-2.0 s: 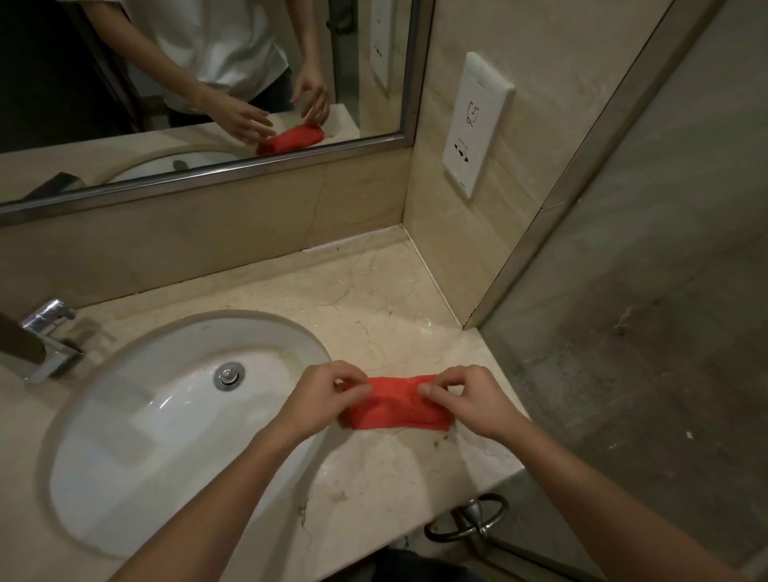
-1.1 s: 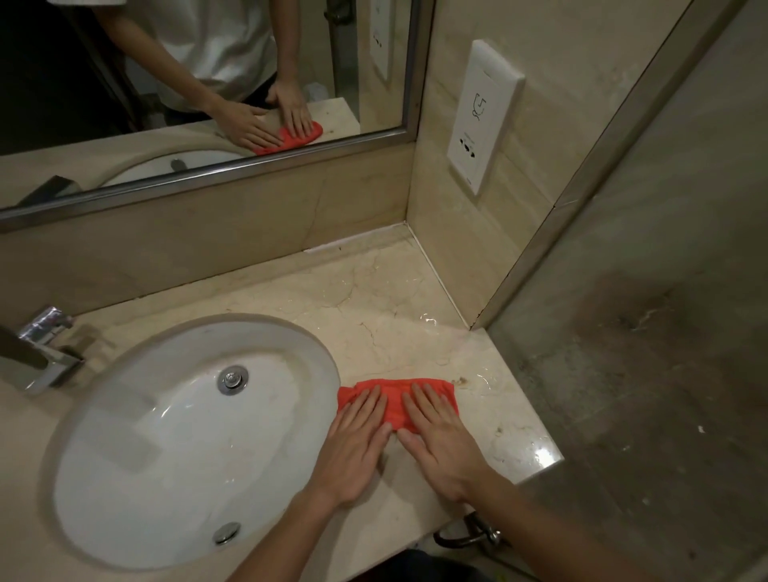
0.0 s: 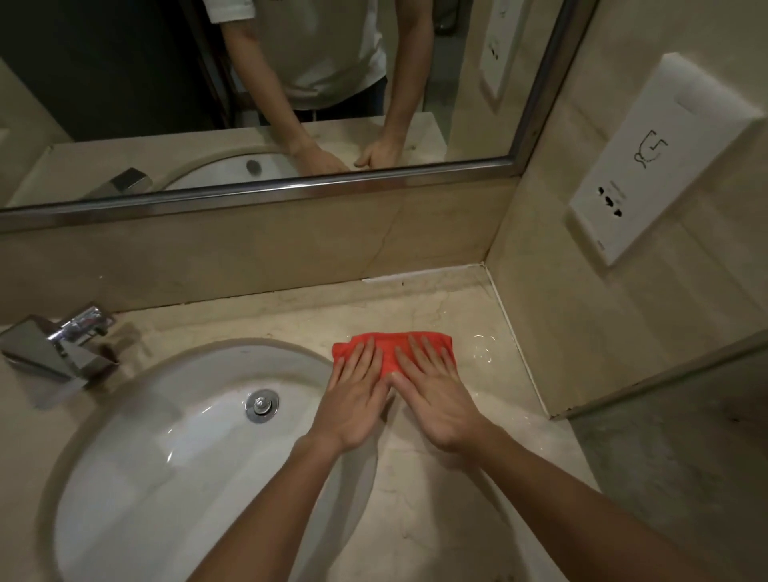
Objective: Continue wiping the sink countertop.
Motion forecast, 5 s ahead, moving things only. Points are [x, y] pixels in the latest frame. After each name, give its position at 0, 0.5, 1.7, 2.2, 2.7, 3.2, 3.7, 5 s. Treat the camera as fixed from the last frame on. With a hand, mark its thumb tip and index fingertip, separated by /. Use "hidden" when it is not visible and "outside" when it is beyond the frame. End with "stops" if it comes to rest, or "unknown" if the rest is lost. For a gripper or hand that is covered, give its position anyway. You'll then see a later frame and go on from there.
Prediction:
red cloth: [392, 355] [360, 323] [352, 359] [377, 296] [419, 324] [445, 322] [447, 288] [536, 523]
left hand: [388, 376]/[379, 341] [352, 328]/[348, 308] [343, 385]/[340, 351] [379, 311]/[367, 286] [421, 340]/[410, 309] [445, 340]/[437, 308] [445, 303]/[437, 276] [530, 550]/[520, 503]
right hand: [399, 373]/[398, 341] [358, 331]/[363, 311] [353, 376]/[352, 347] [380, 303]/[383, 288] [430, 327]/[422, 312] [459, 324]/[448, 311] [458, 288]/[451, 279] [560, 571]/[538, 508]

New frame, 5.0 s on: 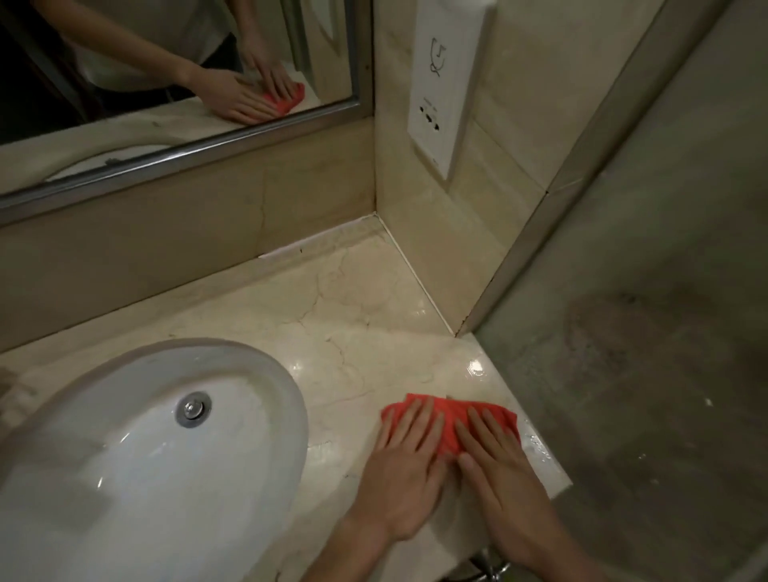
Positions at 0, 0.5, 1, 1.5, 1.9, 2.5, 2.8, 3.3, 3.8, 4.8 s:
red cloth: [450, 425] [471, 428] [495, 431] [486, 487] [482, 496] [476, 451] [484, 522] [472, 401] [395, 393] [297, 263]
left hand: [446, 447]/[440, 415] [472, 458]/[462, 406] [493, 461]/[484, 404] [492, 451]/[483, 418] [465, 469]/[454, 457] [466, 477]/[469, 432] [486, 565]/[486, 502] [470, 426]/[470, 379] [389, 422]/[389, 377] [305, 280]/[294, 254]
right hand: [465, 454]/[453, 413] [493, 465]/[479, 415] [509, 467]/[506, 412] [512, 469]/[518, 426] [508, 494]/[526, 481] [489, 480]/[496, 432] [490, 570]/[505, 501] [476, 431]/[491, 384] [398, 422]/[411, 374] [296, 261]/[308, 252]

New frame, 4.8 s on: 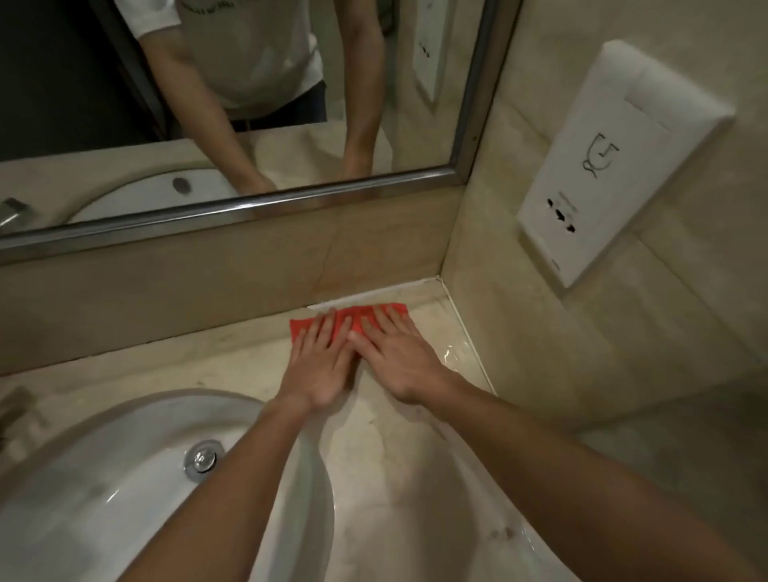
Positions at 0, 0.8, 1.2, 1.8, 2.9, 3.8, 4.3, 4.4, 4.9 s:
red cloth: [350, 324] [409, 333] [422, 363] [401, 316] [506, 528] outside outside outside outside
left hand: [355, 345]/[347, 311] [406, 349]/[407, 314] [417, 386]/[419, 347] [403, 336]/[403, 299] [505, 566]/[490, 522] outside outside outside outside
right hand: [353, 329]/[362, 310] [415, 335]/[422, 316] [441, 382]/[440, 347] [418, 292]/[411, 295] [523, 580]/[517, 515] outside outside outside outside

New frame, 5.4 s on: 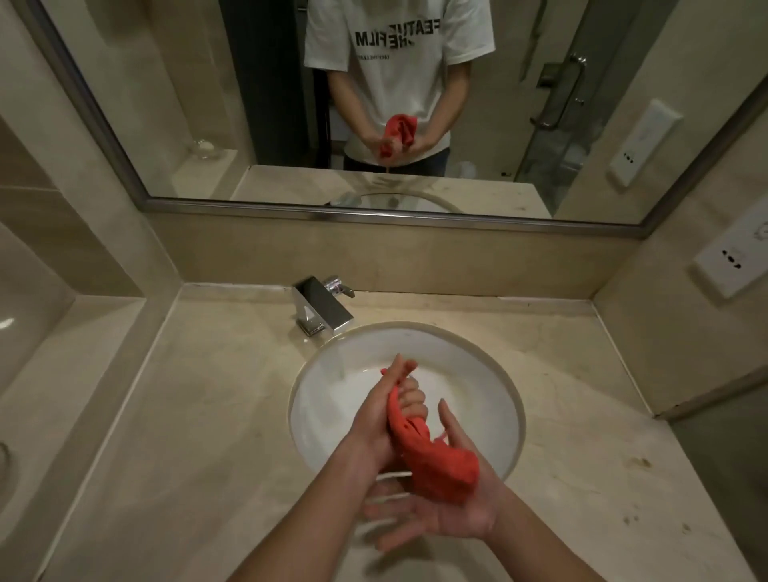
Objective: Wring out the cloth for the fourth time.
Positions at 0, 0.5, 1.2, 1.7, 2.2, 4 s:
red cloth: [426, 446] [383, 406] [410, 406] [385, 398] [404, 373] [406, 352]
left hand: [410, 357]/[419, 369] [385, 344]/[389, 367] [399, 324]/[422, 334] [372, 339]/[375, 367] [370, 295]/[382, 311] [398, 282]/[422, 302]
right hand: [429, 401]/[363, 468] [375, 444]/[393, 425] unknown

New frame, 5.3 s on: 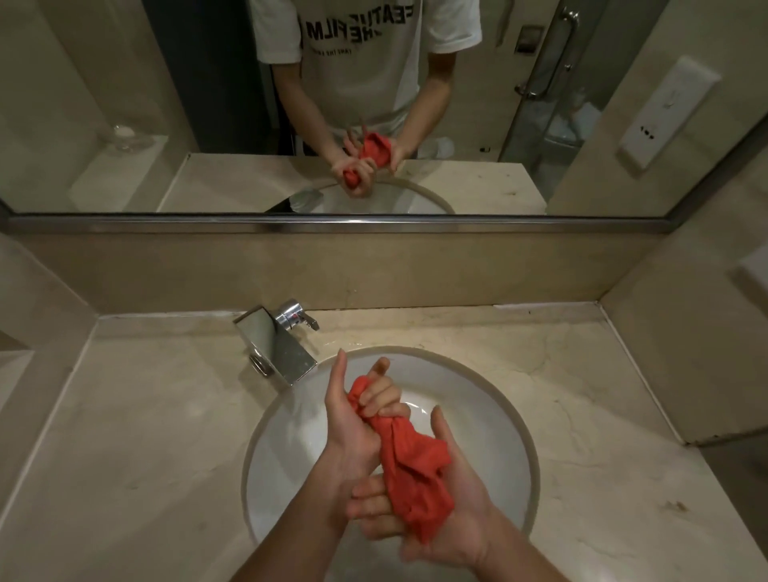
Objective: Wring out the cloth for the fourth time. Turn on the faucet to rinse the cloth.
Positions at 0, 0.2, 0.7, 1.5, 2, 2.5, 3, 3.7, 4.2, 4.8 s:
red cloth: [408, 466] [401, 465] [375, 442] [412, 432] [434, 440] [430, 451] [379, 455] [324, 438] [315, 432] [305, 433]
left hand: [347, 349]/[384, 367] [370, 348]/[407, 376] [360, 354]/[373, 393] [365, 340]/[316, 329] [363, 316]/[315, 315] [353, 309]/[315, 311] [340, 415]/[357, 411] [317, 387]/[323, 385] [302, 381]/[321, 389] [292, 402]/[302, 414]

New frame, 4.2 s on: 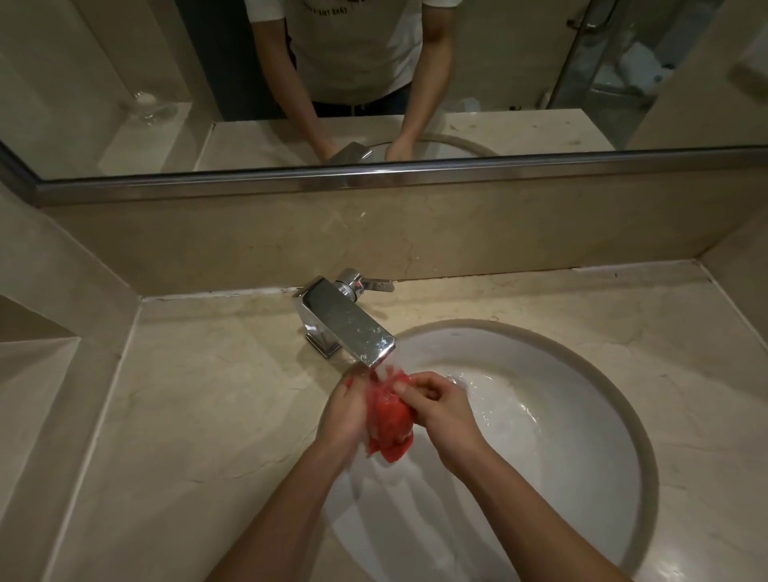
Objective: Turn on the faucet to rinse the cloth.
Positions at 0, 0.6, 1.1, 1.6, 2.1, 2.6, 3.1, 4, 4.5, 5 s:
red cloth: [389, 418] [380, 419] [390, 434] [383, 424] [386, 419] [403, 410] [400, 437] [381, 419] [372, 420] [382, 419]
left hand: [369, 361]/[391, 370] [364, 385]/[376, 398] [379, 384]/[360, 429] [383, 407]/[375, 434] [347, 358]/[385, 378] [387, 387]/[377, 374] [404, 413]/[399, 389] [388, 390]/[383, 384] [363, 376]/[362, 375] [390, 380]/[388, 385]
right hand: [393, 385]/[398, 388] [402, 380]/[394, 381] [406, 344]/[407, 394] [418, 312]/[397, 349] [435, 325]/[392, 352] [437, 345]/[392, 375] [381, 412]/[399, 403] [386, 421]/[397, 389] [367, 409]/[359, 371] [377, 393]/[386, 373]

